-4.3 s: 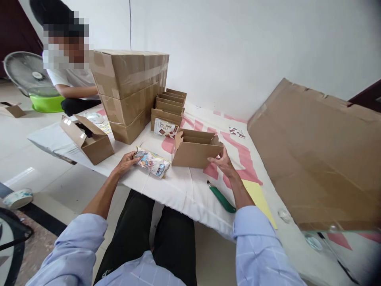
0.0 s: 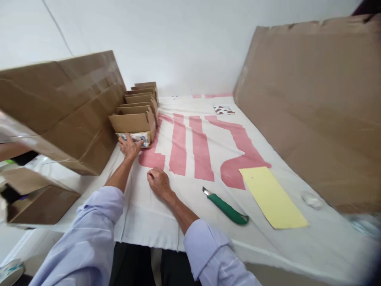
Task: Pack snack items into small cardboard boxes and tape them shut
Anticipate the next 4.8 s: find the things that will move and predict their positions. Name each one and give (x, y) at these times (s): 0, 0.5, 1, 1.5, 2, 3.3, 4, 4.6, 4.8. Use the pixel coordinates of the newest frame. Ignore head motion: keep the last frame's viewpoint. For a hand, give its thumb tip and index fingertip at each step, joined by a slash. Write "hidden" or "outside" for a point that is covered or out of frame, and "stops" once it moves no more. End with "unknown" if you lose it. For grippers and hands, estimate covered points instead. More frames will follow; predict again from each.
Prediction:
colorful printed snack packet: (136, 140) (129, 136) (128, 137) (132, 137) stops
small cardboard box with flaps: (37, 199) (37, 199) (37, 199) (37, 199) (37, 199) (121, 198) (147, 207) (146, 231) (147, 232)
small blue paper clip: hidden hidden hidden hidden hidden hidden (110, 216) (136, 215) (140, 214)
left hand: (139, 141)/(126, 135) (140, 139)/(125, 133) (136, 143)/(131, 141) (123, 209)/(125, 198) (55, 239)/(54, 233) (69, 212)/(76, 203) (123, 254)/(109, 191) (145, 259)/(122, 208) (150, 258)/(125, 208)
right hand: (147, 175)/(144, 178) (142, 177)/(143, 180) (144, 177)/(144, 180) (194, 188)/(193, 181) (207, 194)/(205, 190) (137, 195)/(144, 172) (184, 187)/(185, 181) (119, 230)/(120, 222) (124, 228)/(125, 220)

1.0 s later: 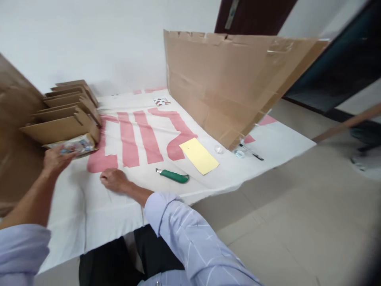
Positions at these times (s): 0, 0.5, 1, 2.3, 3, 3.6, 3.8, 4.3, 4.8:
small cardboard box with flaps: outside outside outside (78, 208) (103, 200) (102, 216) (103, 216) (105, 220) (106, 219)
small blue paper clip: hidden hidden hidden hidden (63, 224) (91, 208) (96, 206) (99, 207) (102, 206)
left hand: (83, 149)/(75, 148) (84, 216)/(85, 206) outside outside/(11, 237) (87, 246)/(54, 202) (109, 236)/(71, 207) (114, 233)/(75, 205) (119, 233)/(80, 206) (120, 231)/(80, 205)
right hand: (103, 179)/(104, 182) (152, 170)/(151, 166) (164, 171)/(162, 169) (91, 192)/(96, 172) (136, 170)/(139, 166) (70, 224)/(71, 219) (75, 220)/(77, 215) (81, 222)/(82, 221) (82, 220)/(85, 215)

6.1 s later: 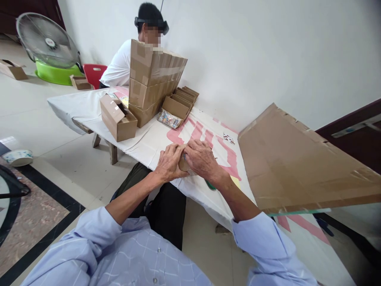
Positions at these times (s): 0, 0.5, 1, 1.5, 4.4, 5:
small cardboard box with flaps: (188, 164) (189, 164) (189, 165) (190, 164) (172, 160) (175, 156)
left hand: (187, 174)/(186, 147) (188, 174)/(186, 150) (188, 174)/(186, 150) (188, 174)/(186, 151) (158, 168)/(155, 147) (163, 146)/(162, 141)

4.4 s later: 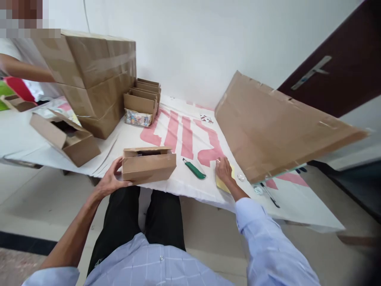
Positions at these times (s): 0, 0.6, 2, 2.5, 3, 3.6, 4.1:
left hand: (133, 182)/(125, 158) (127, 157)/(129, 150) (133, 150)/(132, 139) (131, 166)/(132, 165) (131, 165)/(131, 165) stops

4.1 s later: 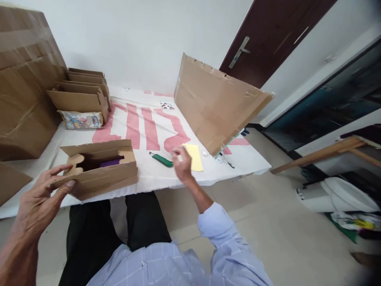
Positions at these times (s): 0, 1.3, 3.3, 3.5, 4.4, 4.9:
small cardboard box with flaps: (100, 170) (100, 172) (113, 174) (115, 172) (116, 173) (121, 172)
purple soft pack: (110, 164) (110, 164) (123, 168) (126, 168) (124, 169) (122, 159)
left hand: (73, 182)/(74, 181) (41, 178)/(58, 189) (98, 185)/(80, 163) (102, 185)/(80, 167) (110, 190)/(74, 153) (110, 186)/(86, 152)
right hand: (172, 152)/(170, 153) (204, 144)/(200, 151) (134, 170)/(129, 168) (140, 169)/(134, 167) (132, 171)/(132, 171) (121, 150)/(123, 152)

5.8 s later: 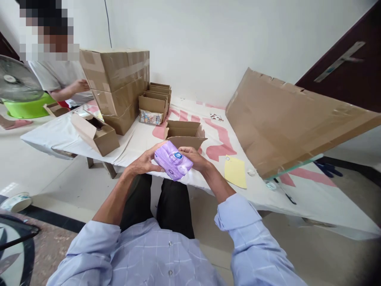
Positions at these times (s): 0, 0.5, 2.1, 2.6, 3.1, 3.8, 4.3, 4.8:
small cardboard box with flaps: (185, 136) (185, 136) (185, 136) (185, 136) (185, 136) (178, 141) (176, 139) (174, 138)
purple soft pack: (173, 160) (149, 131) (148, 106) (140, 133) (136, 158) (149, 156) stops
left hand: (165, 171)/(168, 144) (148, 138)/(137, 119) (130, 95)/(139, 99) (132, 129)/(134, 129) (135, 165)/(132, 152) (146, 162)/(144, 150) (143, 164)/(143, 148) (143, 163)/(147, 149)
right hand: (173, 151)/(178, 156) (161, 134)/(161, 123) (163, 101)/(155, 101) (152, 126)/(149, 125) (184, 154)/(194, 142) (185, 151)/(195, 136) unknown

